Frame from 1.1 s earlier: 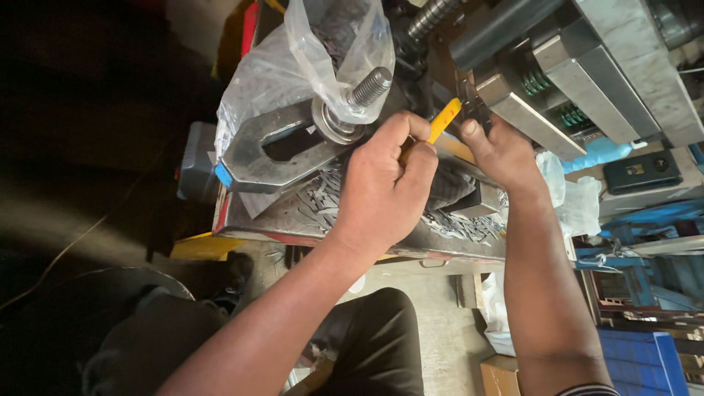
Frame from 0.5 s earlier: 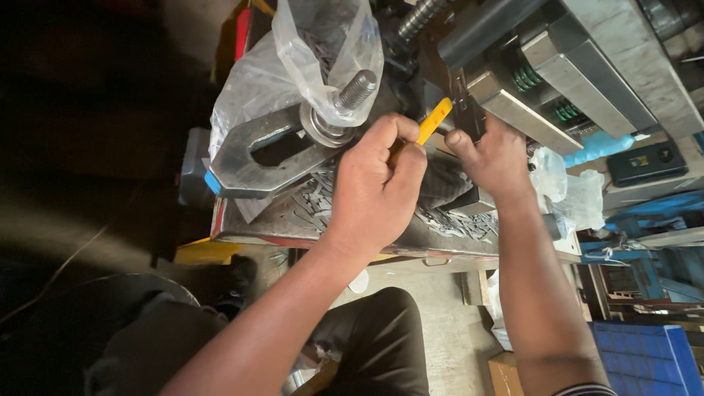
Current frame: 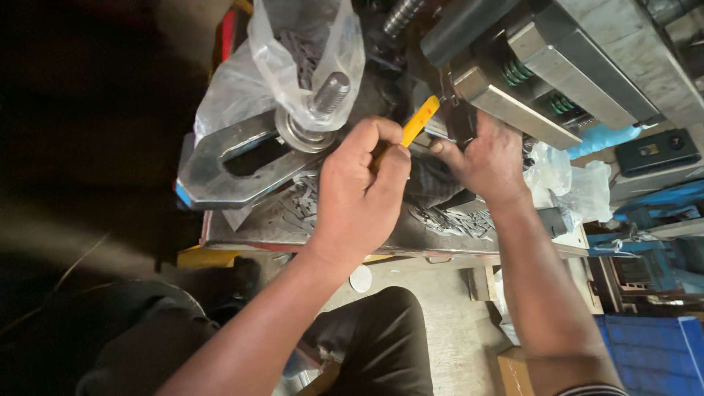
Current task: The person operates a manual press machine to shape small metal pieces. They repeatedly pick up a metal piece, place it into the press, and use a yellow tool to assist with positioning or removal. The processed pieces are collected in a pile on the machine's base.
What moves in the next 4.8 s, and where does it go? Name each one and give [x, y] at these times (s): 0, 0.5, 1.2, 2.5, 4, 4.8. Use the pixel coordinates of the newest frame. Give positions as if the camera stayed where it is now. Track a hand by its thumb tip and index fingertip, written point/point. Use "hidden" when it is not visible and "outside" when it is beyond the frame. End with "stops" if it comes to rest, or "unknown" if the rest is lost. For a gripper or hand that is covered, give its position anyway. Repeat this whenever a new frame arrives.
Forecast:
yellow utility knife: [418, 122] [416, 124] [408, 128] [442, 127] [421, 155] [414, 157]
left hand: [401, 150]/[403, 149] [395, 153]/[396, 150] [389, 160]/[390, 157] [426, 153]/[426, 150] [399, 201]/[400, 184] [391, 201]/[391, 186]
right hand: [428, 147]/[462, 106] [429, 156]/[464, 93] [427, 163]/[463, 103] [413, 156]/[453, 98] [468, 96]/[462, 89] [456, 89]/[456, 94]

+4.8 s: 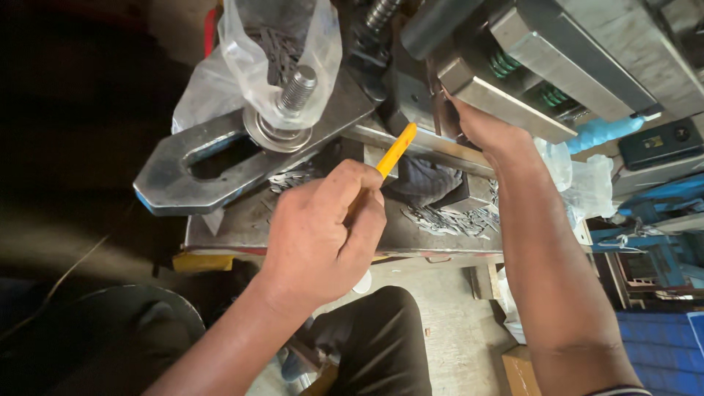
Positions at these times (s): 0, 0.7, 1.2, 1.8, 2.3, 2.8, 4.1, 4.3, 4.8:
yellow utility knife: [395, 153] [389, 142] [399, 175] [455, 124] [436, 117] [449, 122] [178, 339] [182, 331] [193, 321]
left hand: [373, 200]/[371, 184] [361, 186]/[359, 179] [363, 205]/[364, 202] [440, 127]/[444, 124] [418, 120]/[420, 115] [432, 125]/[434, 120] [137, 391]/[142, 368] [135, 393]/[131, 358] [153, 368]/[160, 349]
right hand: [446, 83]/[447, 88] [432, 110]/[442, 88] [407, 307]/[411, 295] [374, 351]/[364, 342] [368, 352]/[359, 337] [369, 351]/[360, 336] [443, 181]/[483, 117] [443, 187]/[492, 118] [487, 178]/[519, 152]

